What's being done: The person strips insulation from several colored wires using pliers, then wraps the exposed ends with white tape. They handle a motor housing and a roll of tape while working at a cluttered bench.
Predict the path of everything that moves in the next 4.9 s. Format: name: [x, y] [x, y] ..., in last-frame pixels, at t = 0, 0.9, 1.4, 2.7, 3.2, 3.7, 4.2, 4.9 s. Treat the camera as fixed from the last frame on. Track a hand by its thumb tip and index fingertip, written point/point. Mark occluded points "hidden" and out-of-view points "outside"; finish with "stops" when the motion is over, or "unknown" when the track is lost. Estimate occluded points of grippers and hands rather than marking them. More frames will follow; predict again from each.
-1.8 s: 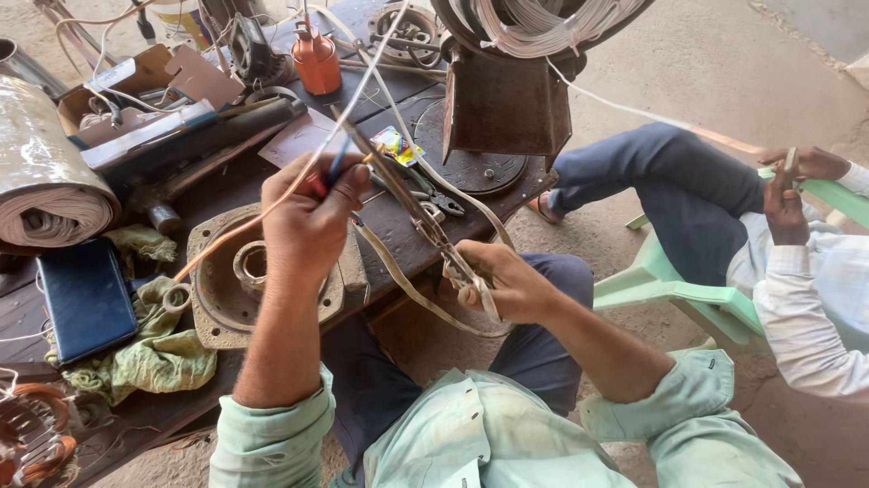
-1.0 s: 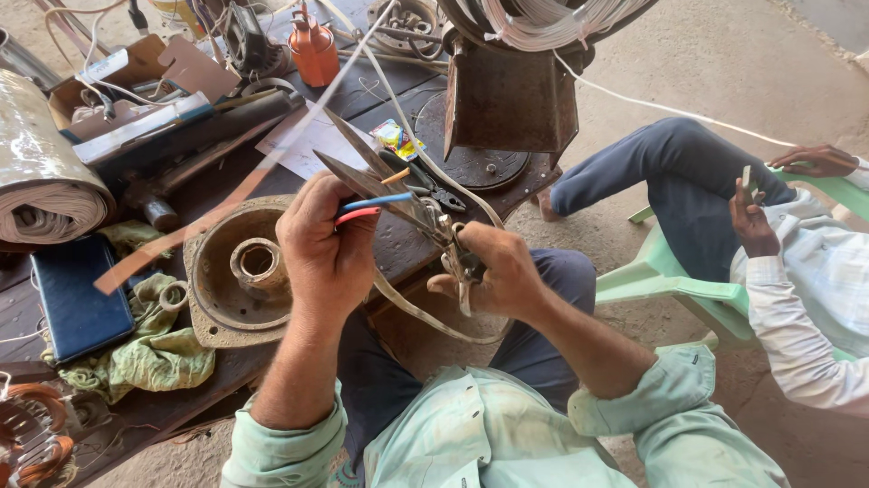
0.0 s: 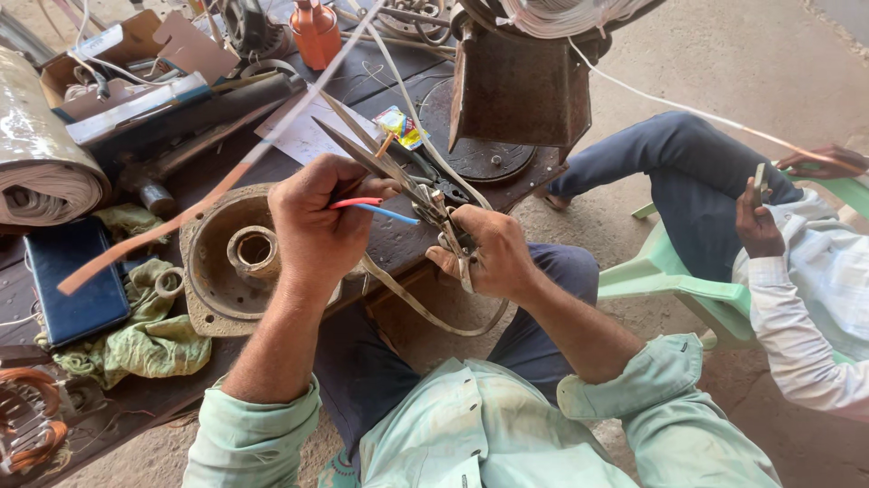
large metal scissors: [424, 201] [448, 175] [422, 215] [427, 197] [430, 207] [416, 219] [423, 197] [421, 204]
gray cable with colored wires: [434, 321] [435, 315] [426, 310] [432, 318] [426, 320] [425, 318] [432, 314] [434, 304]
left hand: [376, 184]/[364, 187] [377, 179]/[363, 193] [317, 167]/[339, 152] [372, 172]/[369, 161] [375, 204]/[381, 197] [366, 188]/[357, 181] [358, 195]/[280, 162] [382, 196]/[360, 174]
right hand: [430, 255]/[449, 233] [436, 225]/[458, 209] [434, 297]/[441, 249] [417, 268]/[454, 224] [423, 272]/[454, 224] [416, 302]/[439, 250] [414, 264]/[454, 241] [420, 263]/[451, 234]

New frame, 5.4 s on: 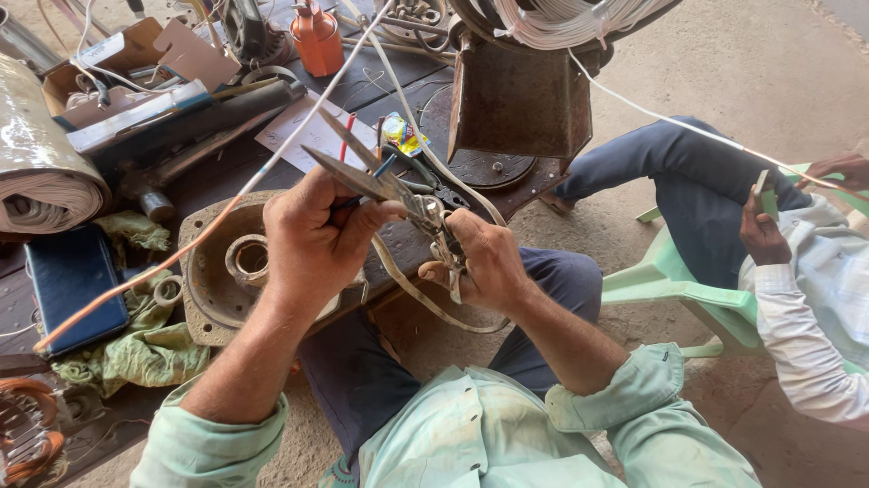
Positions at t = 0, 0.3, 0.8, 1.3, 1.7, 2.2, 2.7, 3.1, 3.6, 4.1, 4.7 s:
large metal scissors: [418, 210] [438, 195] [420, 212] [427, 214] [428, 209] [430, 207] [430, 208] [418, 213] [421, 183] [422, 183] [387, 208]
left hand: [396, 204]/[373, 186] [391, 194]/[328, 197] [336, 161]/[335, 144] [353, 188]/[351, 168] [368, 192]/[367, 170] [368, 188]/[375, 178] [377, 202]/[375, 182] [392, 204]/[363, 201] [355, 183]/[327, 170] [310, 163]/[321, 158] [292, 170]/[302, 167]
right hand: [418, 273]/[444, 233] [423, 259]/[452, 221] [418, 275]/[431, 256] [422, 294]/[455, 244] [423, 287]/[459, 242] [422, 279]/[454, 230] [421, 272]/[454, 241] [416, 278]/[436, 238] [416, 242]/[451, 227] [424, 227]/[456, 208] [381, 239]/[377, 198]

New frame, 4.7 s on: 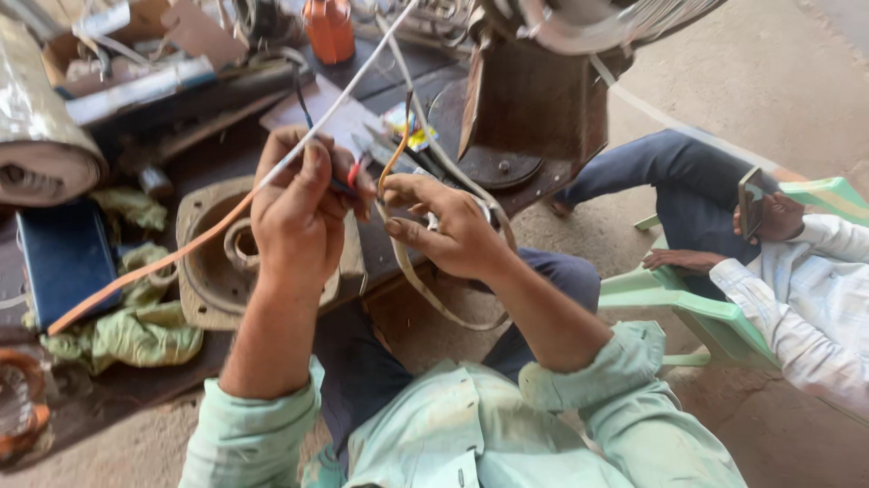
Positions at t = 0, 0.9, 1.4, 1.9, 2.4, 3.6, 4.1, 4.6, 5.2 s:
gray cable with colored wires: [441, 309] [509, 285] [506, 284] [516, 329] [536, 352] [538, 341] [543, 336] [542, 333] [540, 324]
rusty metal motor housing: [244, 251] [260, 253] [295, 248] [338, 250] stops
left hand: [309, 151]/[318, 149] [198, 270]/[195, 281] [355, 329]/[319, 309] [431, 333]/[415, 290] [356, 374]/[360, 358] [346, 311]/[363, 311] [352, 312]/[368, 326] [356, 312]/[369, 322] [365, 306]/[380, 317]
right hand: [393, 228]/[390, 187] [355, 293]/[348, 296] [390, 220]/[382, 217] [431, 308]/[416, 273] [409, 404]/[389, 387] [405, 374]/[389, 359] [397, 380]/[381, 374] [400, 378]/[386, 374] [417, 359]/[399, 347]

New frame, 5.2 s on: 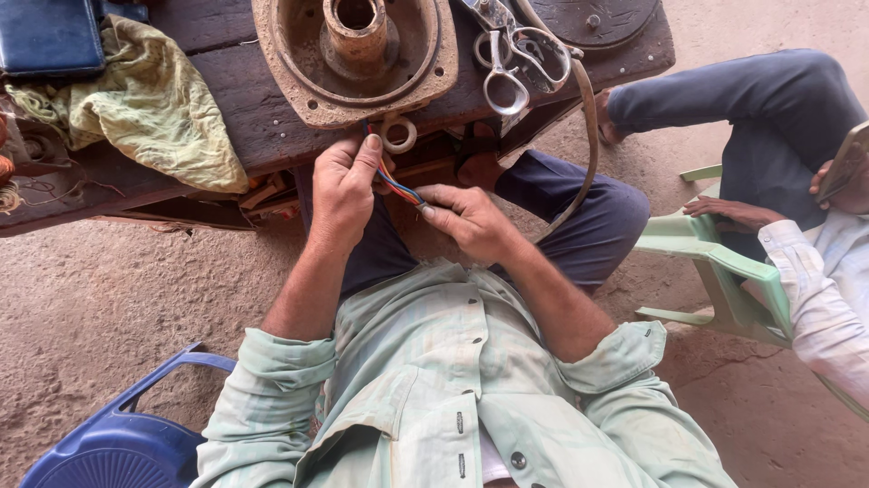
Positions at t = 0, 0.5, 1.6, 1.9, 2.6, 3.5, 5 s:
gray cable with colored wires: [577, 201] [577, 201] [577, 196] [568, 197] [561, 197] [547, 199] [547, 229]
left hand: [378, 126]/[393, 148] [378, 130]/[392, 137] [380, 77]/[368, 85] [379, 72]/[367, 89] [365, 79]/[369, 69] [314, 10]/outside [365, 47]/[327, 12]
right hand: [424, 209]/[408, 195] [413, 197]/[399, 185] [390, 178]/[381, 175] [370, 149]/[377, 183] [367, 147]/[369, 180] [393, 182]/[386, 196] [380, 146]/[371, 171]

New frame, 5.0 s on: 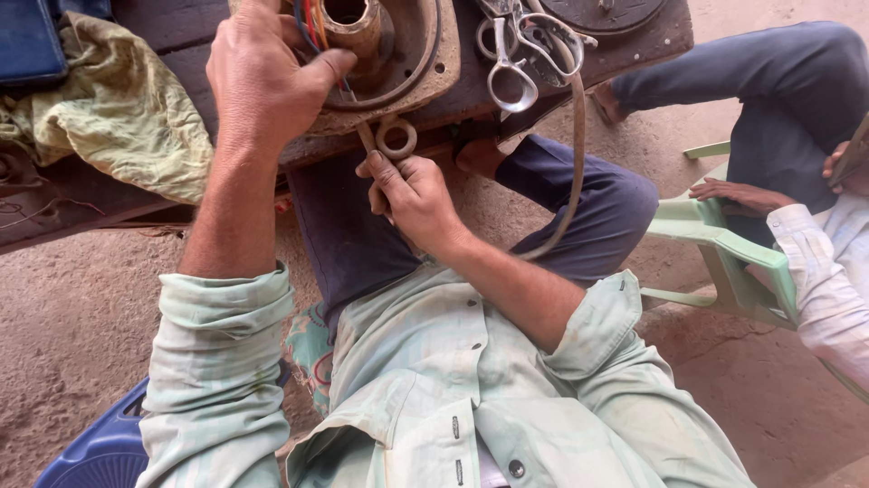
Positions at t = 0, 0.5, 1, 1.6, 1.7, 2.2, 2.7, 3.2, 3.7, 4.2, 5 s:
gray cable with colored wires: [550, 244] [542, 255] [519, 260] [532, 233] [548, 218] [440, 125] [456, 147] [446, 138] [438, 150] [413, 155] [387, 123]
rusty metal motor housing: [358, 41] [358, 41] [358, 41] [334, 18] [332, 15] outside stops
left hand: [352, 53]/[308, 17] [336, 48]/outside [332, 39]/[303, 15] [326, 22]/[296, 31] [343, 38]/[314, 47] [315, 6]/[292, 9] outside outside outside unknown
right hand: [372, 159]/[363, 183] [416, 231]/[417, 246] [410, 231]/[425, 246] [418, 188]/[433, 202] [448, 168]/[459, 185] [442, 145]/[457, 160] [481, 182]/[489, 198] [456, 164]/[467, 182] [469, 179]/[462, 197] [429, 178]/[434, 192] [394, 150]/[398, 170]

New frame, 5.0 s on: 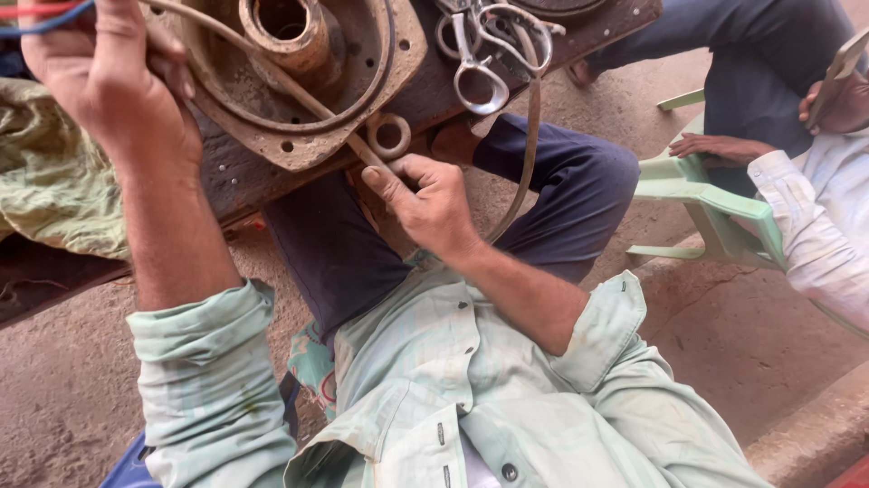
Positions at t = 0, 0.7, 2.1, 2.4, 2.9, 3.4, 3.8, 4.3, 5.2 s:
gray cable with colored wires: [364, 152] [366, 157] [387, 207] [388, 200] [360, 173] [358, 169] [353, 179] [302, 83] [296, 65]
left hand: outside outside [189, 28]/[205, 24] [199, 25]/[210, 21] [213, 30]/[211, 30] [242, 35]/[226, 39] [231, 38]/[212, 11] [241, 30]/[215, 4] outside
right hand: [375, 178]/[382, 195] [391, 181]/[415, 202] [440, 235]/[431, 223] [433, 228]/[428, 214] [397, 204]/[386, 186] [371, 196]/[387, 177] [401, 197]/[401, 196] [353, 152]/[355, 161] [392, 161]/[411, 138]

